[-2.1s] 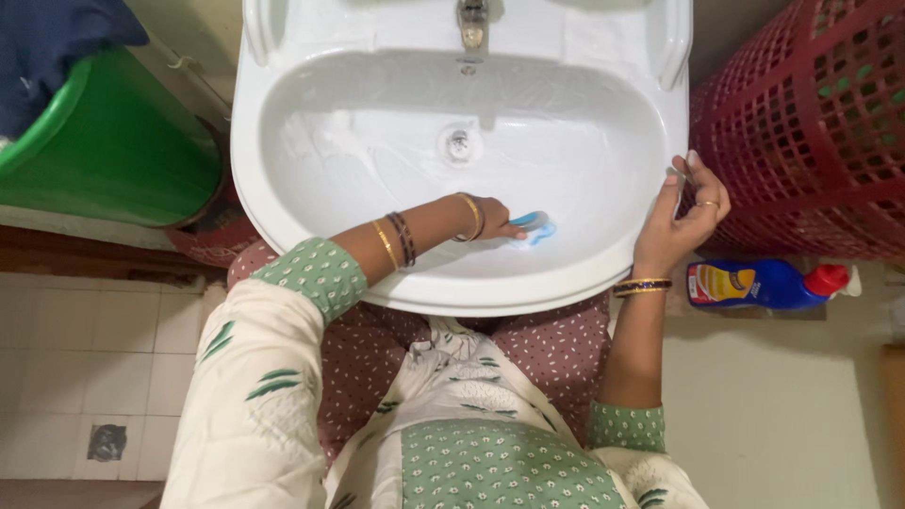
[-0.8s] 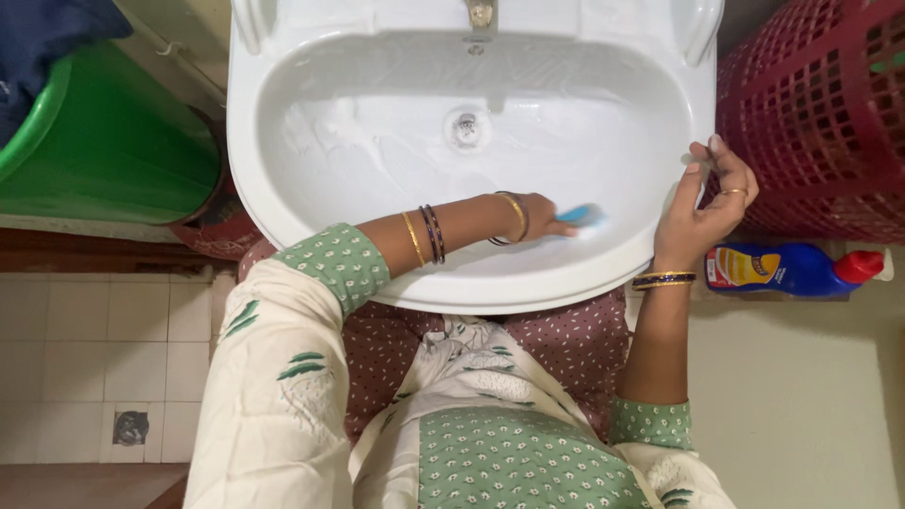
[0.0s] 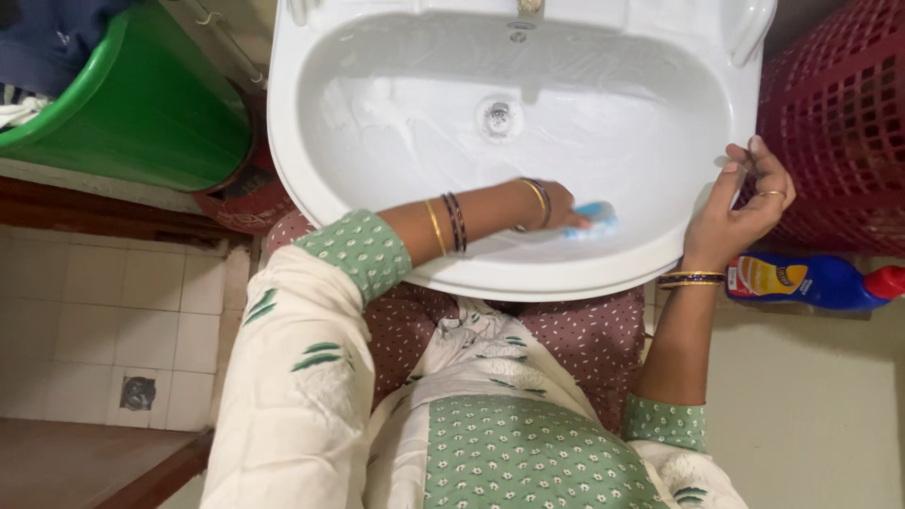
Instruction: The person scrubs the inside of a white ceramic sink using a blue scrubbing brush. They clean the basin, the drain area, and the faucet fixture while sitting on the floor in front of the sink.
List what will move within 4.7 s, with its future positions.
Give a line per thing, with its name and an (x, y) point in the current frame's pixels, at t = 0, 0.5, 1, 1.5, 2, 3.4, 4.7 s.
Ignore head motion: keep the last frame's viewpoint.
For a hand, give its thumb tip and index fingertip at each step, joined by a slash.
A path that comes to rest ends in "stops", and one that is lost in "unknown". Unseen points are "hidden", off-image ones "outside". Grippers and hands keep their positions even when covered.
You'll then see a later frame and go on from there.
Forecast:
blue scrubbing brush: (590, 218) (474, 184) (439, 193) (392, 205) hidden (504, 208) (534, 207)
left hand: (574, 226)/(541, 218) (465, 198)/(452, 189) (335, 150)/(335, 142) (405, 193)/(366, 176) (414, 222)/(396, 210) (475, 223)/(472, 214) (516, 215)/(498, 207)
right hand: (735, 168)/(754, 146) (734, 169)/(754, 147) (724, 167)/(739, 149) (727, 165)/(745, 146) (726, 169)/(746, 143) (733, 168)/(748, 150) (555, 35)/outside

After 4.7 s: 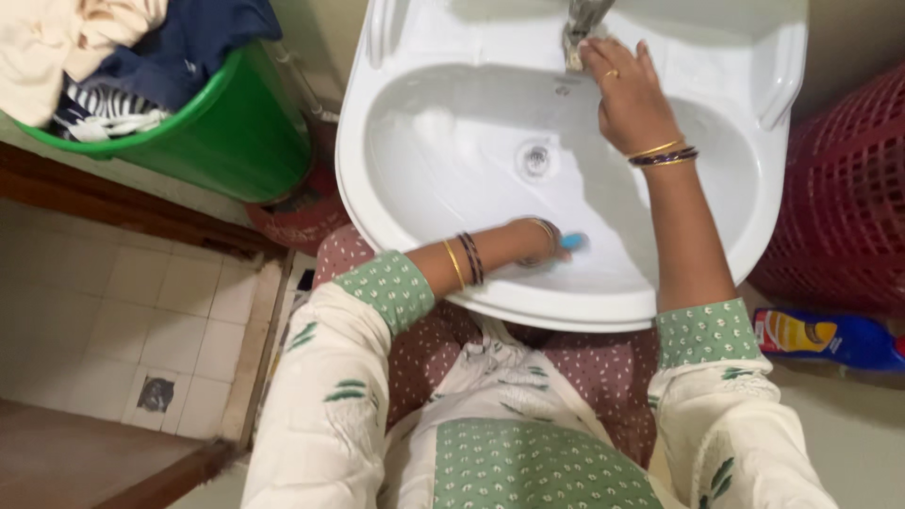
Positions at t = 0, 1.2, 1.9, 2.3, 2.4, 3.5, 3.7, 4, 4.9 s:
blue scrubbing brush: (570, 242) (551, 210) (563, 246) hidden hidden (501, 217) (439, 110) (611, 249) (595, 218)
left hand: (552, 247)/(534, 238) (530, 228)/(544, 228) (527, 239)/(502, 240) (395, 159)/(396, 152) (430, 180)/(426, 175) (483, 212)/(477, 207) (422, 155)/(429, 155) (594, 261)/(574, 260) (591, 232)/(574, 229)
right hand: (616, 90)/(584, 43) (609, 93)/(595, 41) (604, 89)/(594, 38) (599, 89)/(591, 43) (599, 88)/(591, 41) (608, 92)/(601, 56) stops

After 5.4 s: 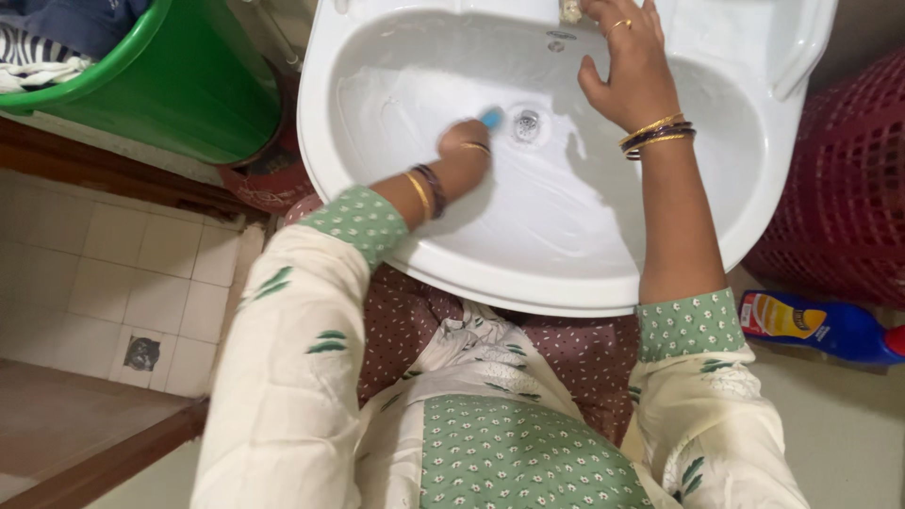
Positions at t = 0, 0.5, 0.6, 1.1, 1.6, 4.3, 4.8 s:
blue scrubbing brush: (489, 120) (531, 146) (491, 123) (566, 126) (560, 129) (655, 179) (672, 162)
left hand: (474, 146)/(474, 147) (518, 165)/(510, 165) (476, 151)/(470, 149) (555, 148)/(545, 149) (552, 155)/(543, 151) (657, 196)/(642, 196) (665, 173)/(640, 181)

